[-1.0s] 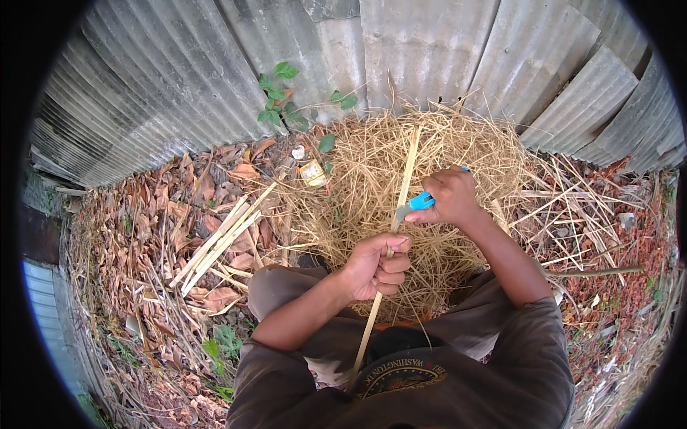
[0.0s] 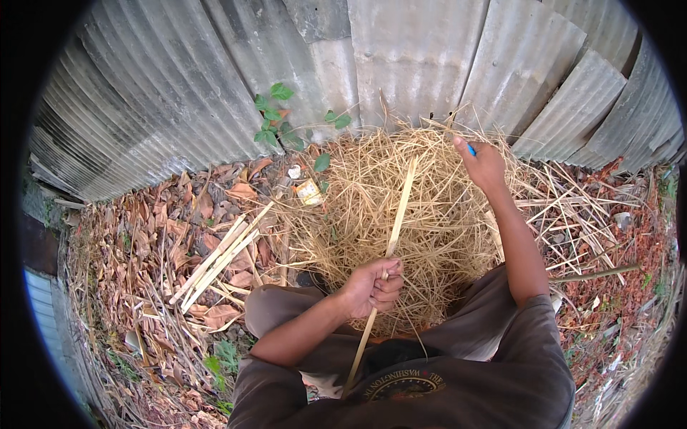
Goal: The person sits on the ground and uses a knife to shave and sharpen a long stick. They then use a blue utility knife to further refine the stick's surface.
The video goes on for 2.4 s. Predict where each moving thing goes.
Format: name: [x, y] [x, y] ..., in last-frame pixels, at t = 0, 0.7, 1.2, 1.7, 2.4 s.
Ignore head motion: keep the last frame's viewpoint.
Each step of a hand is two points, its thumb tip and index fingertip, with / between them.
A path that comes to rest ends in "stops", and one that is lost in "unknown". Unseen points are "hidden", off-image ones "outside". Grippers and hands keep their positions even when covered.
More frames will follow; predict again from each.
blue utility knife: [471, 150] [410, 215] [419, 185] [461, 158] [410, 211]
left hand: [398, 258]/[391, 274] [393, 248]/[390, 257] [396, 251]/[395, 259] [388, 259]/[397, 272] [393, 253]/[393, 257]
right hand: [453, 140]/[470, 164] [393, 232]/[425, 214] [403, 202]/[432, 183] [443, 154]/[461, 171] [392, 232]/[426, 209]

